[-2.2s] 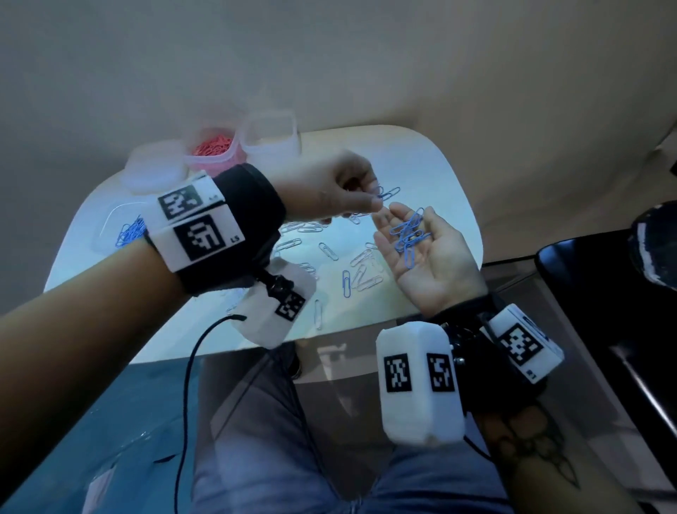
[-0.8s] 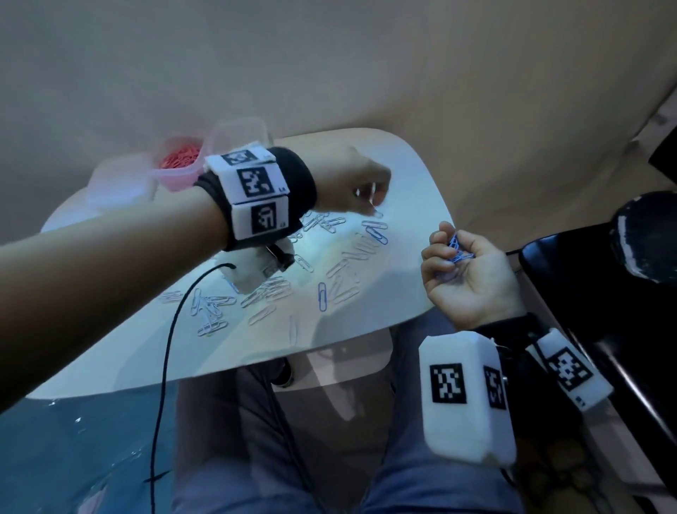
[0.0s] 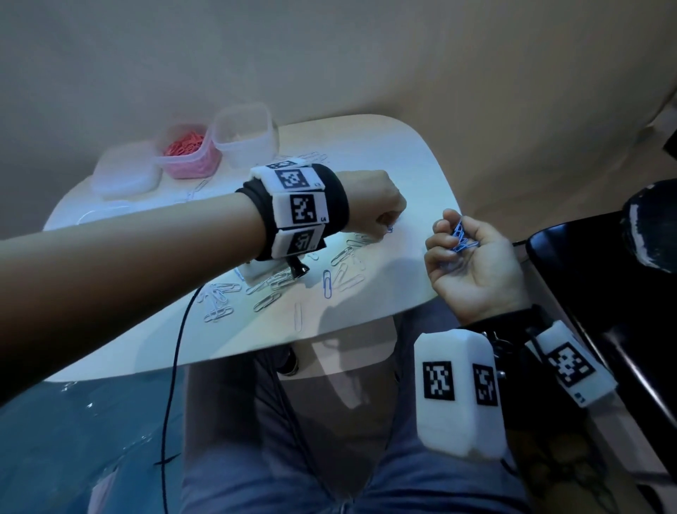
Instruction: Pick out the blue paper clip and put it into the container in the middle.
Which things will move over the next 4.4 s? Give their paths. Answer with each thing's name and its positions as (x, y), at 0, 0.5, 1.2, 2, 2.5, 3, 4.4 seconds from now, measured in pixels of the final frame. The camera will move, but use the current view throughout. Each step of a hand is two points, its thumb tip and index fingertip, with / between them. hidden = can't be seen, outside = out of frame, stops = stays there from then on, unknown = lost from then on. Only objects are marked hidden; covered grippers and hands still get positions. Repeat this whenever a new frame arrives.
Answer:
bunch of blue paper clips: (461, 238) (432, 245) (392, 258) (364, 256) (370, 249) (375, 252) hidden
blue paper clip: (388, 228) (375, 207) hidden hidden hidden hidden hidden
blue paper clip: (327, 283) (327, 283) (327, 283) (363, 239) hidden hidden hidden
clear container of blue clips: (106, 214) (106, 214) (106, 214) (106, 214) (106, 214) (106, 214) (51, 253)
left hand: (389, 220)/(389, 219) (387, 199)/(382, 202) (338, 273)/(316, 270) (367, 223)/(360, 233) (360, 256)/(348, 271) (288, 226)/(283, 237) (127, 251)/(76, 219)
right hand: (453, 218)/(450, 215) (435, 213)/(424, 215) (398, 225)/(379, 225) (364, 224)/(347, 219) (369, 225)/(353, 219) (381, 224)/(361, 219) (225, 243)/(236, 247)

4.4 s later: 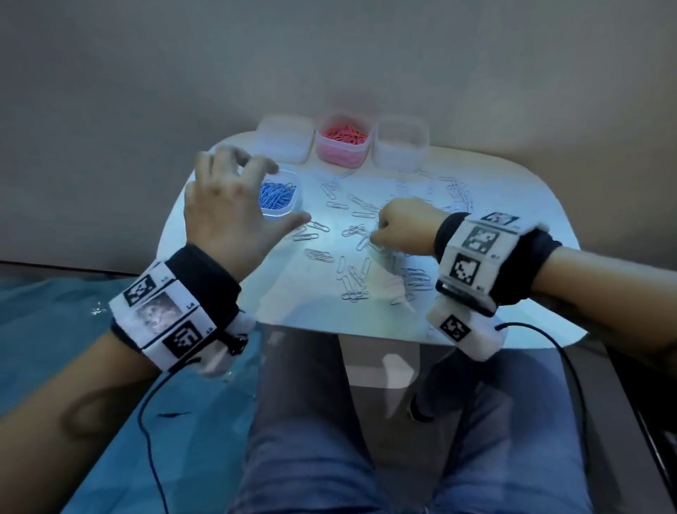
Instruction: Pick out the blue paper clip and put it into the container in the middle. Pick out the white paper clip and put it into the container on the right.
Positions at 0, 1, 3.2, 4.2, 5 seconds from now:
clear container of blue clips: (276, 196) (355, 199) (392, 142) stops
clear plastic container: (401, 143) hidden (265, 170) (259, 202) (249, 202)
pile of white paper clips: (386, 254) (386, 254) (386, 254) (381, 239) (366, 252)
left hand: (306, 212)/(271, 171) (372, 232)/(267, 95) (261, 187)/(257, 168) (253, 212)/(243, 216) (238, 207)/(230, 199)
right hand: (376, 233)/(391, 240) (334, 192)/(324, 185) (403, 139)/(412, 153) (372, 187)/(391, 179) (327, 219)/(347, 206)

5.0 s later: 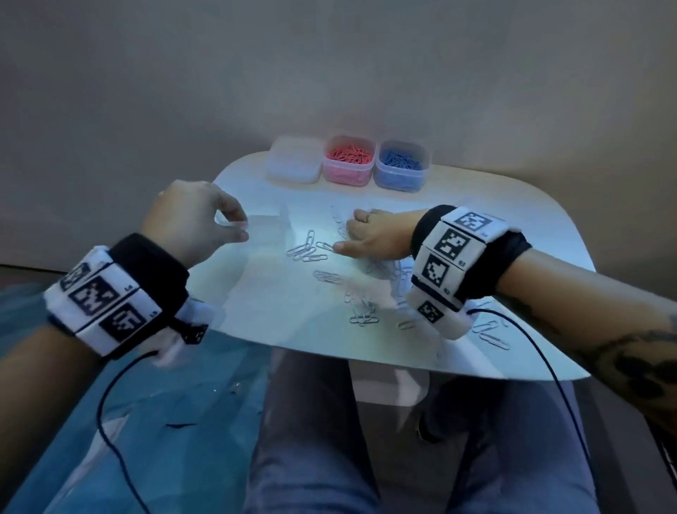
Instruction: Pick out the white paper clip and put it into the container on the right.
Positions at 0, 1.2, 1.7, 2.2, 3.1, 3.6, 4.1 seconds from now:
clear plastic container: (260, 225) (309, 207) stops
pile of white paper clips: (376, 270) (407, 253) (409, 270) (414, 253) (478, 266) (441, 264) (438, 260)
left hand: (249, 230)/(242, 222) (311, 232)/(297, 194) (396, 260)/(370, 244) (396, 277)/(374, 230) (469, 258)/(462, 278) (367, 309)/(374, 284) (365, 287)/(352, 251)
right hand: (337, 242)/(357, 226) (429, 216)/(445, 202) (397, 244)/(406, 224) (412, 210)/(427, 215) (564, 249)/(563, 270) (510, 228)/(520, 240) (415, 253)/(445, 229)

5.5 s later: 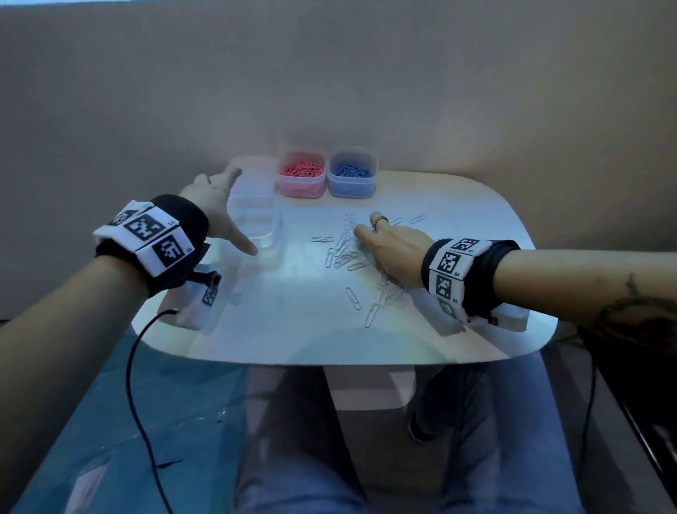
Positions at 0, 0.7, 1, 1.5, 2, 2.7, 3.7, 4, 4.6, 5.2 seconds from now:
clear plastic container: (254, 220) (328, 201) (361, 205) (284, 204) (252, 230) (264, 229) stops
pile of white paper clips: (368, 260) (382, 262) (382, 262) (382, 262) (381, 268) (386, 269) (392, 269) (390, 267) (389, 266) (361, 262)
handful of white paper clips: hidden (377, 159) (357, 185) (280, 207) (248, 229) (264, 229) (264, 229) (264, 229) (264, 229) hidden
left hand: (252, 252)/(236, 172) (320, 239)/(303, 177) (356, 239)/(335, 175) (291, 237)/(261, 180) (253, 260)/(233, 199) (345, 331)/(330, 294) (379, 329)/(355, 268) (377, 301)/(355, 247) (349, 221)/(338, 222) (335, 206)/(320, 218)
right hand: (392, 250)/(368, 236) (388, 160)/(382, 149) (348, 180)/(347, 194) (362, 142)/(362, 157) (348, 269)/(342, 269) (433, 210)/(441, 198) (406, 243)/(416, 224) (414, 259)/(438, 212) (383, 308)/(380, 222) (364, 264)/(373, 247)

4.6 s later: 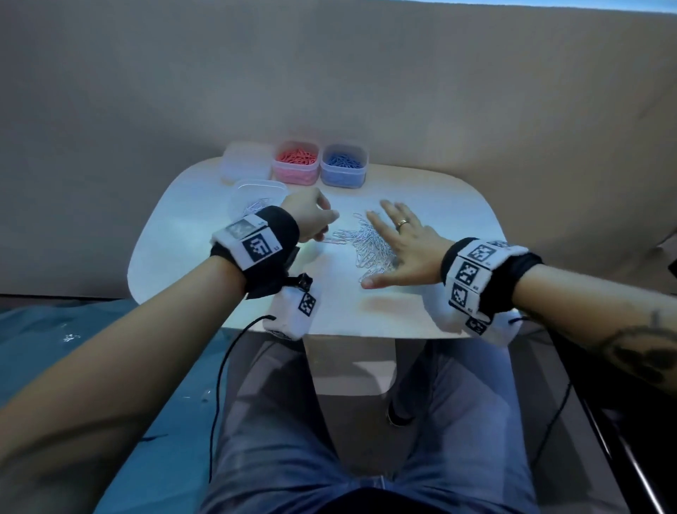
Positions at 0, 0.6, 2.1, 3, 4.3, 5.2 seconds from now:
clear plastic container: (257, 201) (257, 201) (318, 167) (282, 198) (269, 201) (269, 201)
pile of white paper clips: (370, 247) (346, 244) (344, 237) (344, 237) (377, 241) hidden
left hand: (337, 207)/(327, 207) (325, 190)/(310, 201) (342, 214)/(327, 144) (289, 225)/(272, 168) (351, 247)/(359, 228) (315, 187)/(323, 189)
right hand: (364, 287)/(366, 209) (349, 247)/(359, 234) (316, 98)/(319, 114) (369, 208)/(387, 208) (357, 251)/(395, 222) (366, 248)/(363, 228)

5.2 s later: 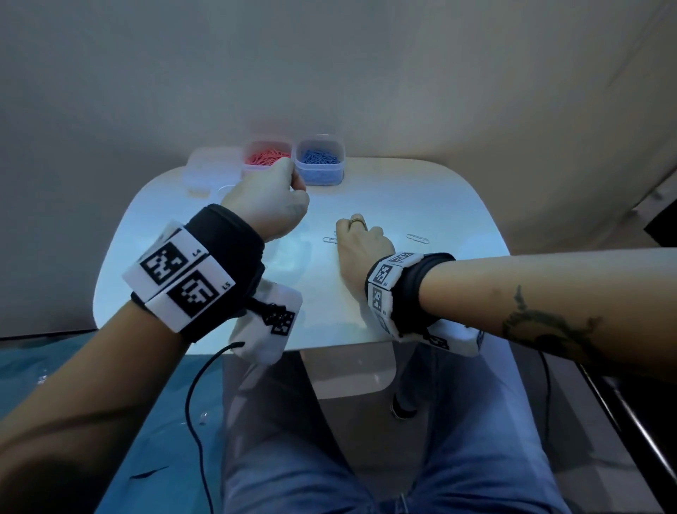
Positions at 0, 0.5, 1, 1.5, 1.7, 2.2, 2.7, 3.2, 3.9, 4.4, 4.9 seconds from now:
clear plastic container: (244, 209) (244, 209) (251, 211) (322, 205) (335, 206) (274, 192) (265, 204) (256, 215) stops
pile of white paper clips: hidden hidden (366, 257) (366, 257) (366, 257) (366, 257) (366, 257) (372, 253) (372, 256) (366, 244) (247, 199)
handful of white paper clips: hidden hidden (373, 196) (353, 184) (331, 195) hidden hidden hidden hidden hidden hidden
left hand: (292, 189)/(301, 190) (234, 179)/(231, 169) (258, 252)/(252, 168) (325, 244)/(315, 146) (340, 230)/(313, 138) (288, 219)/(258, 153) (334, 245)/(309, 184) (360, 276)/(351, 237) (359, 254)/(358, 247) (357, 242)/(355, 240) (247, 202)/(241, 199)
right hand: (354, 247)/(348, 226) (357, 243)/(344, 234) (372, 198)/(372, 205) (325, 187)/(332, 190) (310, 188)/(318, 193) (369, 175)/(383, 182) (394, 264)/(403, 255) (382, 276)/(368, 233) (374, 254)/(375, 248) (368, 203)/(378, 202) (260, 193)/(267, 199)

